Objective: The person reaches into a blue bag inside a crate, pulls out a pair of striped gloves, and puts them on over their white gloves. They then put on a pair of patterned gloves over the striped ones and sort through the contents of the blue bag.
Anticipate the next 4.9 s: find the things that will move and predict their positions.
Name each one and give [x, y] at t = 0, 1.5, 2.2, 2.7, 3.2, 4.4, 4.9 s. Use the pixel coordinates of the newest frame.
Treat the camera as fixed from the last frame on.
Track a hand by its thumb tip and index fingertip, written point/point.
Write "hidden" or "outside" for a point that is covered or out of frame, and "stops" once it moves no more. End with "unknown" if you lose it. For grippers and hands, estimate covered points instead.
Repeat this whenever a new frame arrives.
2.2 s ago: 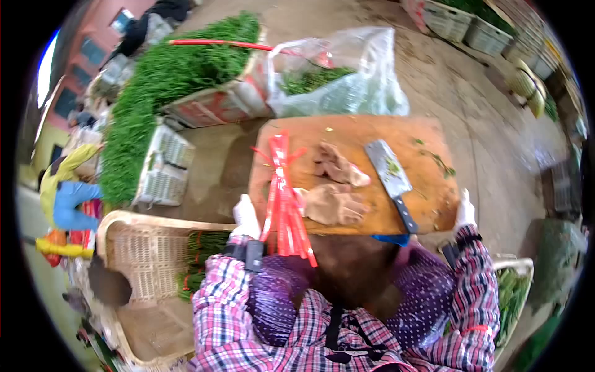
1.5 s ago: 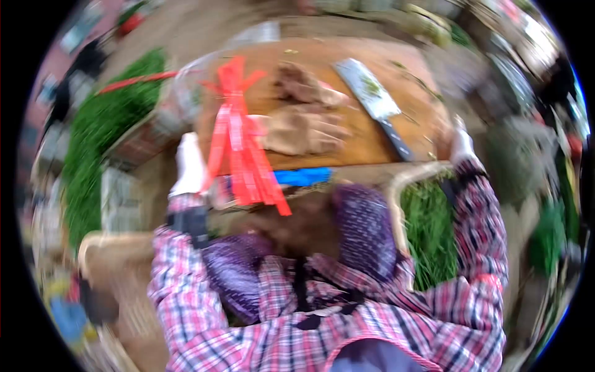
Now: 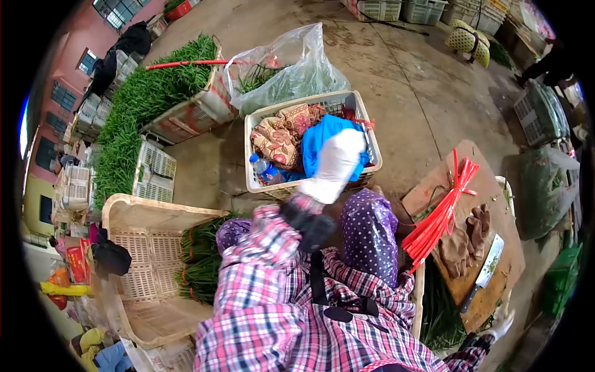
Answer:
wooden cutting board: [465, 232] [462, 200] stops
blue fabric bag: [330, 147] [313, 120] [323, 126] [313, 120] [307, 117] [300, 118] [304, 126]
small clear plastic bag: hidden hidden hidden [316, 130] [316, 130] [321, 151] [334, 146]
left hand: [362, 137]/[360, 146] [324, 181]/[322, 180] [317, 160]/[308, 135] [273, 135]/[281, 136] [255, 130]/[262, 127] [265, 126]/[276, 118] [253, 126]/[265, 116]
right hand: [506, 314]/[509, 307] [321, 100]/[317, 94] [331, 167]/[320, 145] [331, 168]/[329, 147] [392, 139]/[391, 141] [332, 151]/[326, 140] [351, 140]/[349, 136]

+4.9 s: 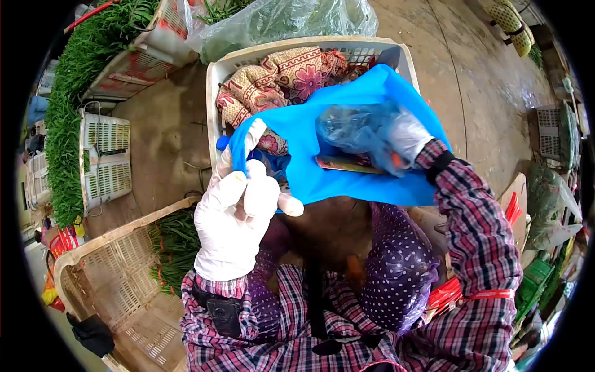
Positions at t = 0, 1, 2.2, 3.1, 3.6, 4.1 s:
blue fabric bag: [344, 139] [360, 137] [349, 141] [343, 136] [352, 129] [352, 129]
small clear plastic bag: [358, 130] [349, 131] [350, 161] stops
pink and yellow striped glove: hidden hidden hidden [399, 136] [299, 301] [290, 321]
left hand: [228, 167]/[256, 117] [235, 173]/[269, 116] [219, 180]/[258, 111] [230, 160]/[234, 146] [216, 265]/[275, 247] [207, 311]/[237, 285]
right hand: [388, 130]/[384, 121] [352, 122]/[340, 101] [340, 128]/[337, 126] [407, 130]/[395, 124] [331, 326]/[324, 294] [331, 325]/[329, 312]

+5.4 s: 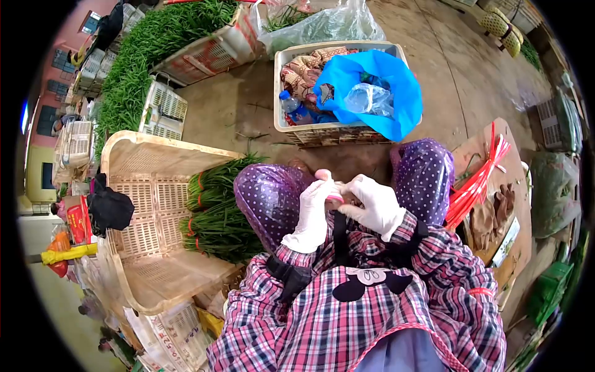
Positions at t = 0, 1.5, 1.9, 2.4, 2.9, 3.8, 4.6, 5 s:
pink and yellow striped glove: [330, 191] [336, 204] [341, 195] [338, 209] [341, 165] [328, 145] stops
left hand: [326, 176]/[337, 185] [339, 197]/[341, 201] [336, 172]/[343, 172] [356, 199]/[363, 198] [351, 151]/[355, 137] [314, 103]/[338, 93] [347, 142]/[337, 131] [353, 142]/[343, 109]
right hand: [346, 206]/[347, 194] [341, 202]/[336, 199] [345, 217]/[350, 222] [331, 203]/[334, 210] [324, 200]/[323, 200] [326, 220]/[344, 223] [346, 171]/[352, 167] [333, 165]/[333, 164]

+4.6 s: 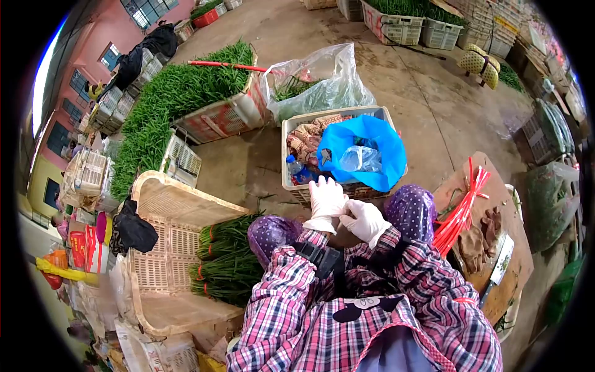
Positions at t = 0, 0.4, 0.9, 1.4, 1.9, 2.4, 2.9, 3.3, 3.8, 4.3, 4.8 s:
pink and yellow striped glove: [326, 198] [326, 200] [309, 199] [321, 208] [307, 208] [286, 189] [291, 196] [294, 198] [301, 220] [294, 164] [323, 137]
left hand: [343, 195]/[335, 187] [348, 194]/[338, 167] [281, 164]/[315, 142] [308, 179]/[345, 161] [285, 178]/[319, 151] [252, 161]/[270, 139] [260, 177]/[272, 152] [254, 173]/[279, 140] [267, 191]/[304, 157] [316, 141]/[304, 127] [339, 120]/[341, 124]
right hand: [341, 215]/[346, 212] [331, 211]/[331, 211] [344, 189]/[331, 165] [321, 221]/[310, 201] [340, 200]/[325, 186] [324, 205]/[320, 194] [315, 224]/[315, 218] [311, 245]/[309, 245] [327, 216]/[316, 201] [365, 152]/[357, 153] [373, 127]/[370, 127]

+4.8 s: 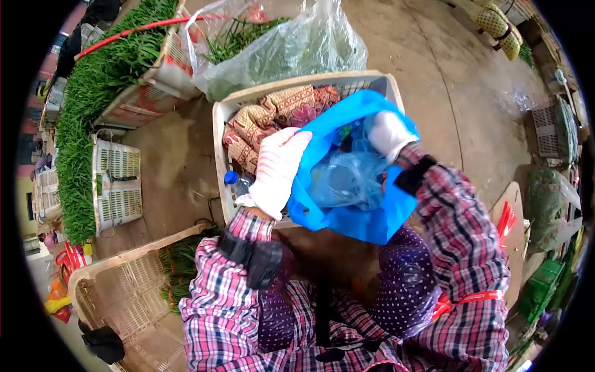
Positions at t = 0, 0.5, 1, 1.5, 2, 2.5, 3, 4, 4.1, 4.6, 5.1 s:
blue fabric bag: [353, 167] [358, 168] [347, 165] [346, 163] [350, 166] [345, 165] [344, 163] [345, 161] [344, 164] [347, 154] [346, 149]
small clear plastic bag: [346, 180] [346, 180] [346, 180] [346, 180] [346, 180] [346, 180] [346, 180] [346, 180] [346, 180] [339, 165] [342, 137]
pink and yellow striped glove: [277, 172] [284, 188] [277, 173] [281, 172] [281, 171] [281, 171] [274, 172] [265, 174] [264, 172] [268, 174] [273, 173]
left hand: [309, 131]/[313, 136] [319, 140]/[319, 149] [306, 121]/[312, 122] [313, 124]/[313, 119] [314, 118]/[319, 121] [316, 123]/[316, 119] [307, 122]/[308, 115] [297, 127]/[298, 122] [293, 125]/[293, 122] [298, 127]/[300, 129] [300, 126]/[304, 119]
right hand: [370, 119]/[364, 117] [345, 147]/[338, 138] [375, 169]/[370, 160] [364, 186]/[366, 176] [329, 131]/[322, 125] [354, 147]/[346, 141] [370, 186]/[369, 170] [336, 123]/[327, 118] [347, 130]/[335, 116] [333, 161]/[328, 153] [330, 125]/[325, 116]

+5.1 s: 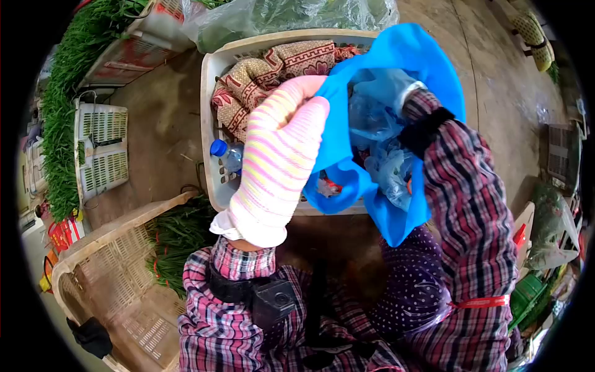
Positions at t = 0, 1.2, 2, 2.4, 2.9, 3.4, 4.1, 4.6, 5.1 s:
blue fabric bag: [381, 135] [390, 130] [384, 204] stops
small clear plastic bag: [372, 113] [358, 98] [382, 142] stops
pink and yellow striped glove: [277, 163] [281, 167] outside outside [305, 354] [306, 369] [298, 338] [300, 335] [292, 327]
left hand: [327, 95]/[333, 84] [334, 119]/[345, 94] outside outside [337, 362]/[333, 351] outside/[329, 366] [328, 339]/[333, 335] [329, 337]/[330, 332] [316, 324]/[314, 316]
right hand: [358, 96]/[350, 83] [356, 88]/[352, 67] [343, 366]/[338, 339] [360, 355]/[363, 353] outside/[353, 368] [340, 341]/[334, 332] [354, 340]/[348, 326] [352, 329]/[347, 318] [371, 365]/[370, 360]

